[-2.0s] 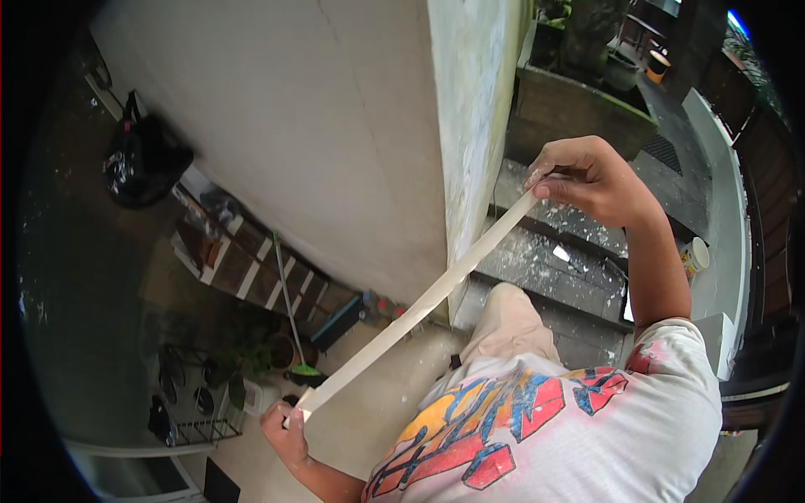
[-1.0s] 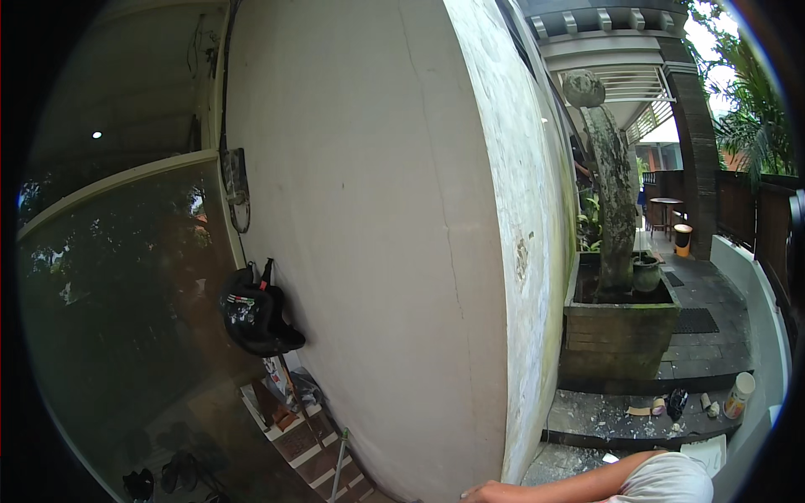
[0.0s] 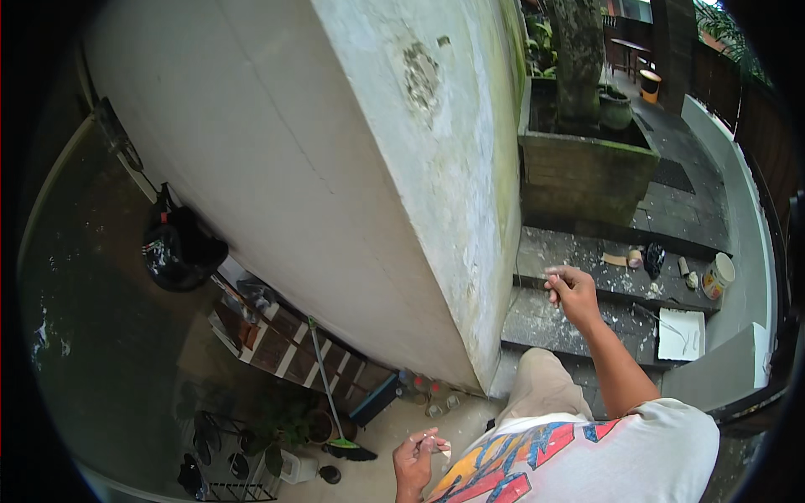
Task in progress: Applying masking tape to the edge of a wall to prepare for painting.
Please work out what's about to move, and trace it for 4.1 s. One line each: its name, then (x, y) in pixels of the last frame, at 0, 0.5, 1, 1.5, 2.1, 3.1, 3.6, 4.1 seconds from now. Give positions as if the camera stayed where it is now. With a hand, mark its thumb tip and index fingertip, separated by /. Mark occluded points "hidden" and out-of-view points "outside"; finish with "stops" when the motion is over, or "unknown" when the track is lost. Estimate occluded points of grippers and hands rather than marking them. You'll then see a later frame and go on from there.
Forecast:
roll of cream masking tape: (440, 455) (476, 428) hidden hidden hidden hidden hidden (634, 181)
left hand: (432, 440)/(436, 433) (437, 430)/(440, 421) (460, 435)/(461, 420) (458, 440)/(457, 423) (482, 423)/(481, 401) (482, 353)/(418, 315) unknown
right hand: (551, 277)/(546, 274) (563, 280)/(565, 292) (536, 269)/(541, 277) (548, 255)/(550, 264) (608, 206)/(610, 193) (530, 338)/(521, 329) (608, 229)/(602, 228) (622, 162)/(617, 163)

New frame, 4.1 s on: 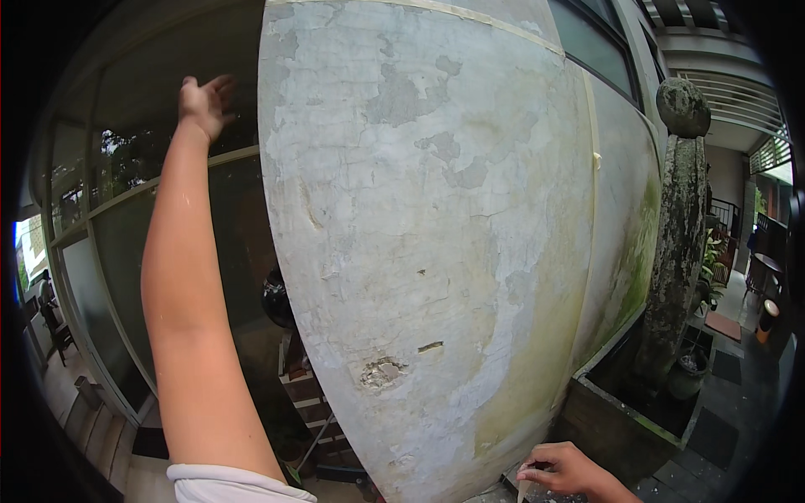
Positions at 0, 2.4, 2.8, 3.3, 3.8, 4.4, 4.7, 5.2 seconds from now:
roll of cream masking tape: (522, 490) (287, 309) (268, 309) (268, 310) (274, 315) (276, 319) (282, 315) (284, 312)
left hand: (191, 77)/(232, 77) (247, 330)/(274, 317) (241, 334)/(270, 326) (243, 333)/(271, 329) (254, 336)/(278, 323) (270, 333)/(273, 299) (270, 326)/(274, 295) (273, 319)/(272, 292)
right hand: (526, 474)/(527, 471) outside outside outside outside outside outside outside

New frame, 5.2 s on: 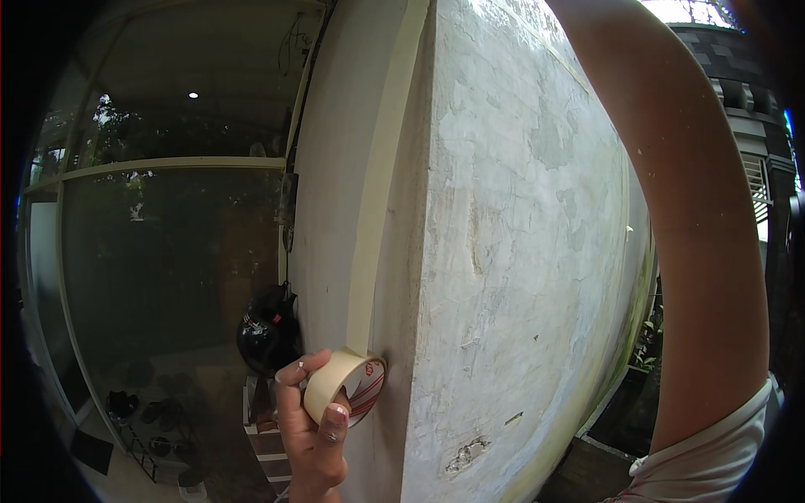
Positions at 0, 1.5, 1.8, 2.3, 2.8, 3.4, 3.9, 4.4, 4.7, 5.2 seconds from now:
roll of cream masking tape: (345, 389) (346, 408) (352, 407) (345, 405) (352, 407) (349, 412) (352, 414) (356, 413) (353, 410) (345, 431)
left hand: (335, 403)/(315, 354) (312, 432)/(306, 368) unknown
right hand: outside outside outside outside outside outside (414, 25)/(415, 24) outside outside outside

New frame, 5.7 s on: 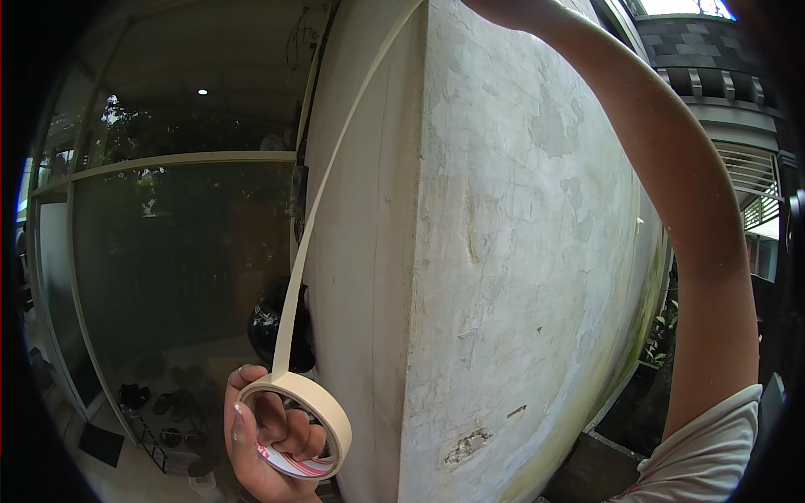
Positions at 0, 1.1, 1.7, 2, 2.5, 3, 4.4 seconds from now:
roll of cream masking tape: (293, 426) (288, 436) (319, 419) (345, 420) (347, 431) (317, 429) (351, 418)
left hand: (221, 403)/(250, 364) (219, 408)/(242, 380) (286, 408)/(295, 385) (333, 410)/(336, 386) (329, 428)/(332, 402) (278, 429)/(283, 404) (367, 424)/(356, 403)
right hand: outside outside outside outside outside/(419, 1) outside/(414, 1) (428, 12)/(423, 25)

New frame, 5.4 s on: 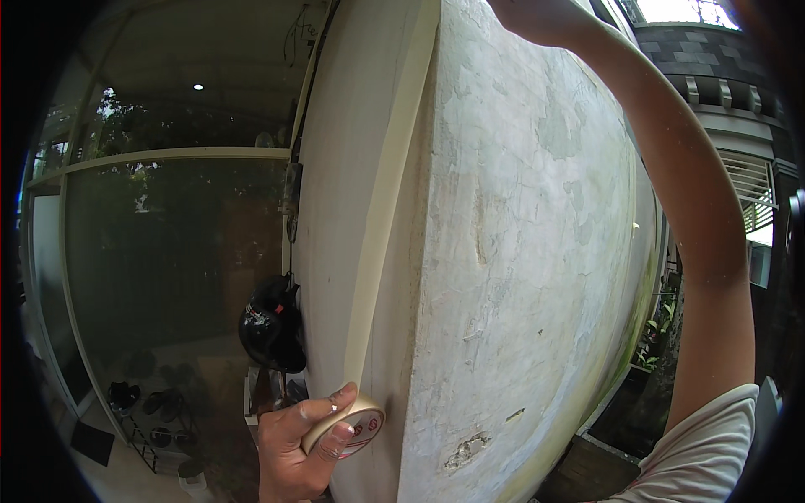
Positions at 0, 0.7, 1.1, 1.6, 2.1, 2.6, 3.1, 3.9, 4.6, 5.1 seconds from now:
roll of cream masking tape: (345, 428) (305, 436) (288, 447) (322, 431) (329, 428) (247, 433) (246, 440) (319, 426) (318, 440) (239, 428)
left hand: (350, 426)/(342, 400) (286, 434)/(273, 405) (234, 441)/(235, 414) (322, 434)/(306, 400) (335, 431)/(323, 399) (191, 427)/(195, 388) (188, 434)/(195, 389) (317, 422)/(311, 388) (311, 443)/(305, 405) (194, 419)/(197, 378)
right hand: outside (439, 4)/(427, 0) outside outside outside outside outside outside outside outside

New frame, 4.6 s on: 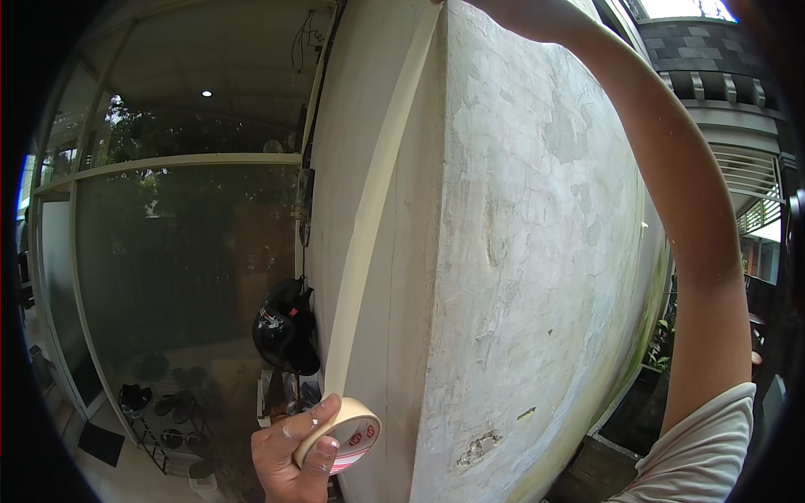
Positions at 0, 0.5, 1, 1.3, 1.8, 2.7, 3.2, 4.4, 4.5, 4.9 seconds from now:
roll of cream masking tape: (338, 435) (260, 425) (188, 406) (168, 423) (320, 446) (373, 423) (350, 448) (367, 428) (371, 426) (374, 426)
left hand: (329, 440)/(323, 404) (214, 418)/(217, 378) (129, 384)/(144, 342) (106, 396)/(111, 352) (312, 443)/(306, 409) (389, 417)/(386, 385) (353, 444)/(352, 407) (376, 428)/(372, 392) stops
right hand: outside outside outside outside outside outside outside outside (431, 0)/outside (430, 16)/outside

